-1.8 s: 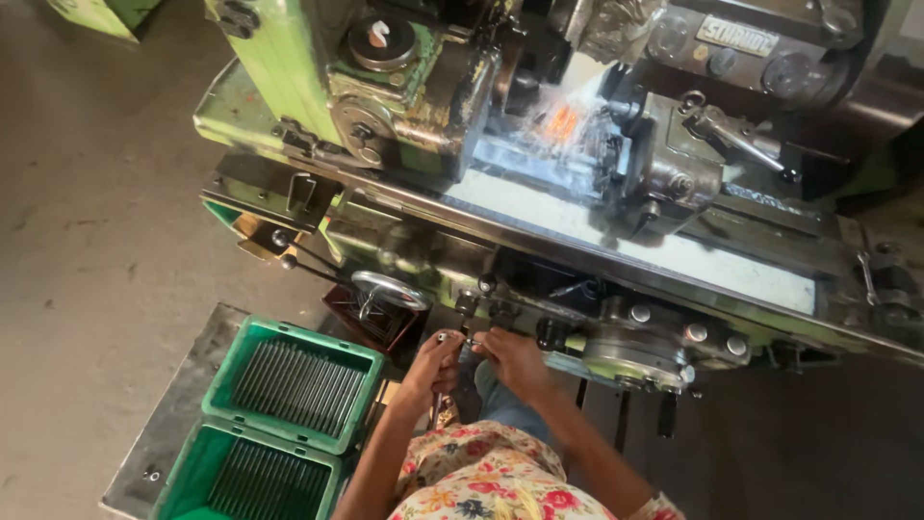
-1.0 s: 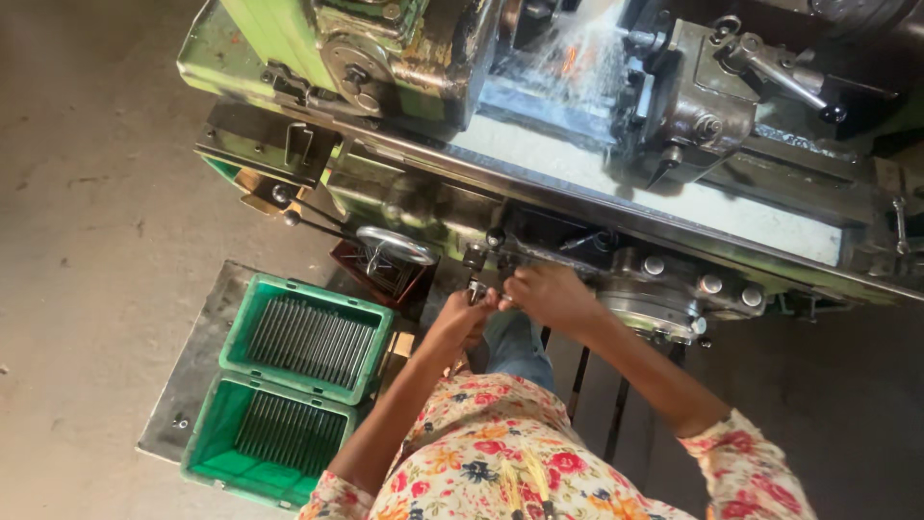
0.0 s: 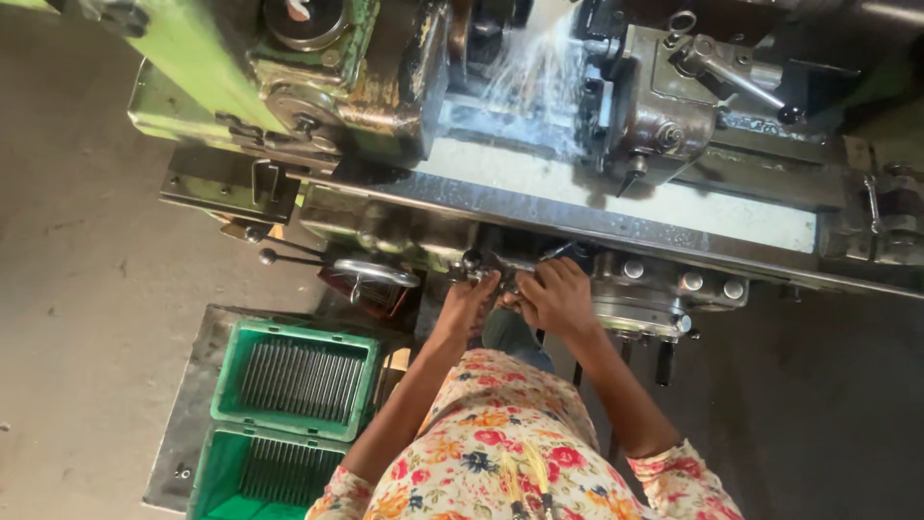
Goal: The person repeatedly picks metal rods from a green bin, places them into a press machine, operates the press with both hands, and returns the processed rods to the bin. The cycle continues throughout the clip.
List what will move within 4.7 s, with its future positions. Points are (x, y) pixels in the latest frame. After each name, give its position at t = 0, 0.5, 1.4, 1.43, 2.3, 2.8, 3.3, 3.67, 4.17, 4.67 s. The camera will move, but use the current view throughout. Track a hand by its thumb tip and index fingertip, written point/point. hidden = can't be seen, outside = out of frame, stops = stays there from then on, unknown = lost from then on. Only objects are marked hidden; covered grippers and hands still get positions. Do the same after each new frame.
steel rod: (475, 283) (524, 171) (593, 33) (593, 28) (578, 52) (577, 45) (566, 37) (566, 37) (544, 18) (551, 10)
steel rod: hidden hidden outside outside (575, 35) (573, 54) (561, 52) (563, 52) (545, 30) (545, 27)
ring-shaped metal drive clamp: (487, 269) (534, 116) hidden hidden hidden hidden (542, 19) (543, 17) (521, 4) (515, 3)
ring-shaped metal drive clamp: hidden hidden outside outside (546, 17) (549, 31) (527, 39) (528, 38) (511, 20) hidden
chrome lever with black ball knob: (741, 84) (741, 84) (741, 70) (739, 68) (733, 78) (740, 67) (739, 63) (738, 61) (734, 57) (729, 57)
left hand: (494, 273)/(480, 300) (542, 132)/(540, 137) outside outside outside/(558, 1) (571, 3)/(561, 6) (548, 3)/(540, 7) (549, 3)/(541, 5) outside outside
right hand: (520, 296)/(522, 280) (753, 80)/(742, 84) (781, 70)/(797, 62) (780, 70)/(796, 62) (764, 80)/(779, 79) (778, 69)/(789, 60) (778, 65)/(781, 58) (774, 66)/(780, 59) (767, 59)/(773, 52) (757, 60)/(777, 59)

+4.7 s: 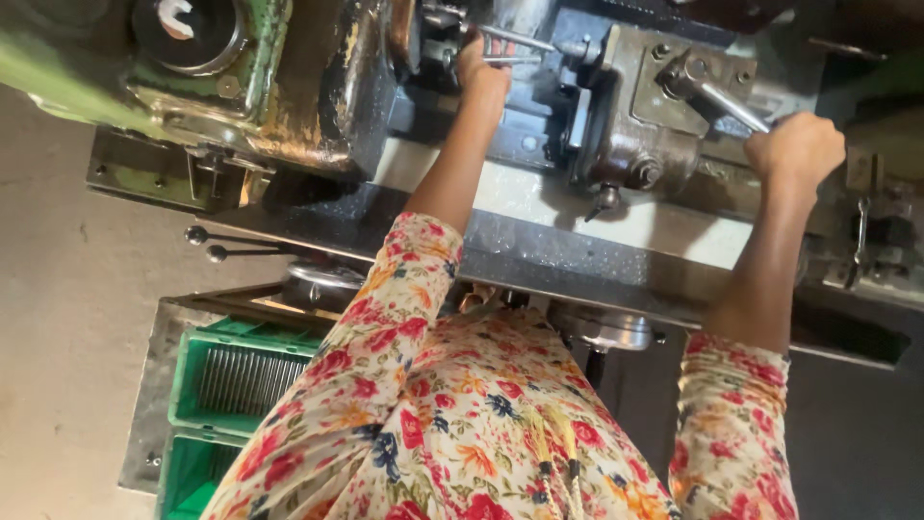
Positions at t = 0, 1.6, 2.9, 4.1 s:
steel rod: (507, 59) hidden (424, 139) (311, 407)
ring-shaped metal drive clamp: hidden hidden (387, 98) (315, 421)
chrome lever with black ball knob: (732, 107) (694, 135) (707, 163) hidden
right hand: (761, 135)/(785, 136) (712, 173)/(728, 173) (573, 307)/(577, 298) (356, 400)/(346, 412)

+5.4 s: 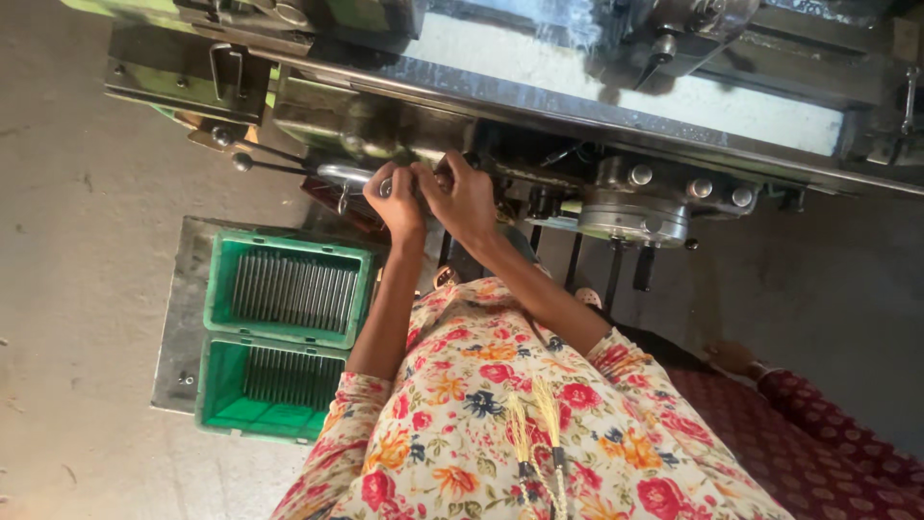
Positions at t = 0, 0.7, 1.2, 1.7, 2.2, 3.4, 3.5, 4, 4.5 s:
steel rod: (387, 188) (410, 237) (309, 302) (271, 298) (279, 297) hidden hidden hidden hidden
ring-shaped metal drive clamp: (401, 183) (451, 180) (461, 213) (506, 211) (707, 140) (710, 136) (701, 136) (686, 139) (625, 140)
left hand: (402, 162)/(400, 160) (394, 184)/(418, 204) (272, 256)/(289, 270) (270, 282)/(257, 279) (283, 282)/(271, 273) (276, 280)/(274, 264) (311, 275)/(312, 269) (331, 292)/(316, 284) (230, 435)/(226, 380)
right hand: (418, 166)/(438, 178) (454, 180)/(462, 171) (467, 211)/(477, 206) (516, 204)/(524, 202) (724, 159)/(725, 158) (736, 145)/(741, 148) (720, 153)/(730, 150) (708, 151)/(712, 158) (648, 146)/(651, 151)

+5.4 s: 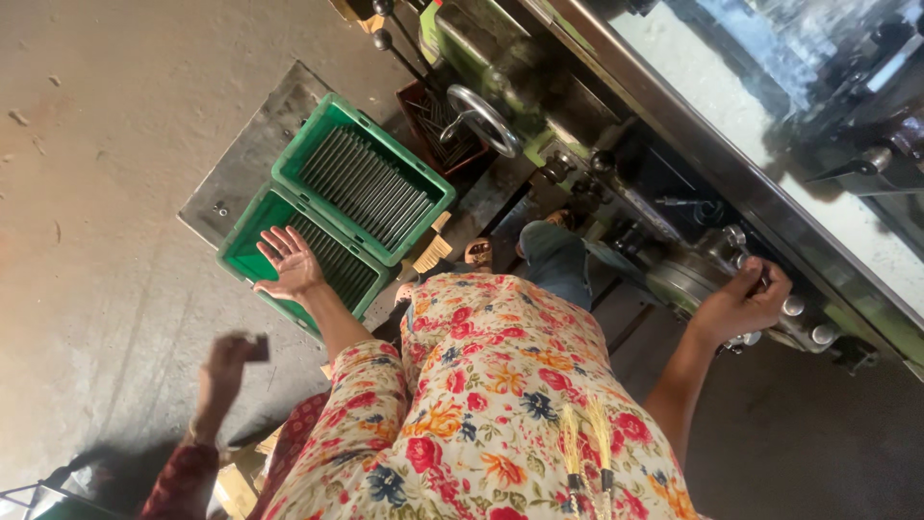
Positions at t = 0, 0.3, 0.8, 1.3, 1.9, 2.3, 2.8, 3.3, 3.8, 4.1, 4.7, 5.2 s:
ring-shaped metal drive clamp: (738, 244) (736, 243) (737, 242) (730, 242) (732, 295) (700, 329) (711, 298) (692, 291) (618, 265) (618, 270) (622, 246) (601, 242)
slotted metal gauge plate: (254, 348) (254, 348) (305, 264) (317, 248) (599, 157) (797, 165) (770, 180) (747, 193) stops
left hand: (254, 286)/(260, 268) (261, 266)/(264, 255) (304, 253)/(301, 234) (241, 260)/(262, 228) (593, 120)/(613, 124) (813, 141)/(807, 173) (846, 232)/(833, 201) (481, 154)/(481, 148) (323, 248)/(314, 252) (330, 244)/(322, 248) (333, 245)/(326, 249) (318, 244)/(313, 247)
right hand: (758, 259)/(757, 263) (756, 257)/(754, 263) (755, 254)/(756, 260) (749, 256)/(748, 258) (745, 304)/(742, 308) (710, 338)/(705, 342) (723, 307)/(720, 308) (700, 294)/(703, 296) (624, 278)/(630, 277) (624, 283)/(631, 284) (629, 255)/(634, 256) (607, 251)/(613, 251)

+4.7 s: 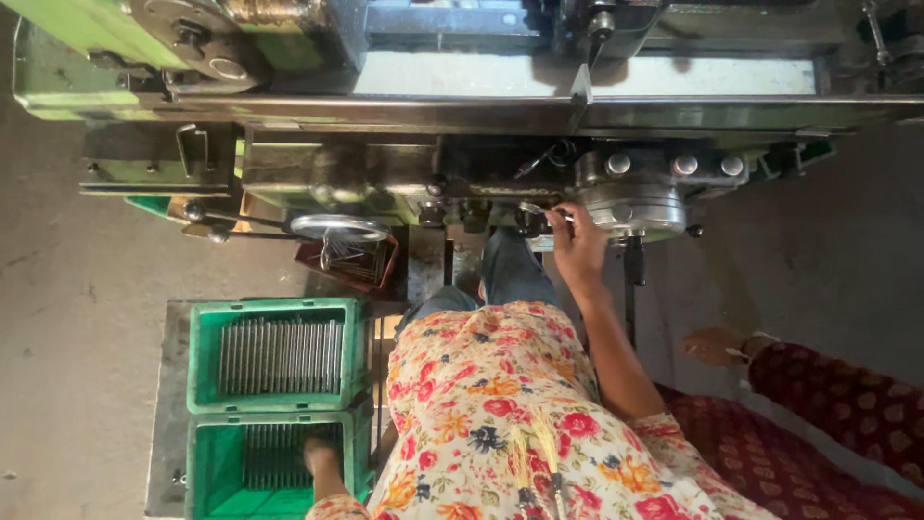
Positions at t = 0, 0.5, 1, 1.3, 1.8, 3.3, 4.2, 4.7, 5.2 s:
steel rod: hidden (325, 469) (312, 349) (425, 258) (427, 279) (420, 255) (450, 179) outside outside
ring-shaped metal drive clamp: (539, 211) (519, 223) (450, 247) (441, 205) (430, 219) (434, 205) (448, 113) outside outside
left hand: (308, 427)/(307, 435) (291, 437)/(291, 444) (274, 330)/(272, 312) (416, 231)/(411, 211) (407, 222)/(419, 212) (438, 202)/(440, 210) (466, 119)/(466, 148) outside outside
right hand: (550, 213)/(555, 210) (530, 226)/(535, 221) (460, 248)/(466, 237) (459, 207)/(464, 201) (445, 221)/(452, 213) (469, 217)/(463, 200) (487, 104)/(518, 96) outside outside

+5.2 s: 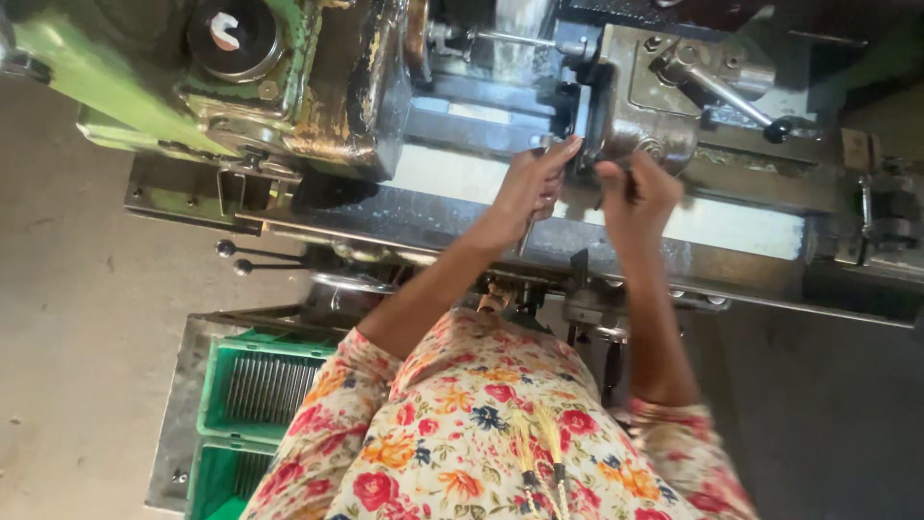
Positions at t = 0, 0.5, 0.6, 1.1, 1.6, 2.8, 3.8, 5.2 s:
steel rod: (513, 39) (513, 39) (513, 39) (509, 71) (507, 60) hidden (403, 95) (410, 344)
steel rod: (531, 209) (530, 53) (528, 50) (508, 73) (512, 42) hidden hidden hidden
ring-shaped metal drive clamp: (471, 38) (471, 38) (471, 38) (477, 53) hidden hidden (403, 76) (417, 338)
ring-shaped metal drive clamp: (546, 147) (487, 42) (480, 38) (464, 57) (473, 33) hidden hidden hidden
chrome lever with black ball knob: (729, 97) (726, 86) (722, 83) (711, 99) (729, 94) (704, 105) (736, 96) hidden
left hand: (572, 141)/(548, 172) (520, 1)/(510, 3) outside (484, 17)/(484, 12) (474, 15)/(481, 18) unknown
right hand: (614, 162)/(622, 178) (740, 103)/(771, 99) (751, 105)/(772, 99) (736, 133)/(751, 132) (761, 118)/(771, 111) (727, 136)/(744, 137) (604, 262)/(608, 252) (424, 340)/(421, 355)

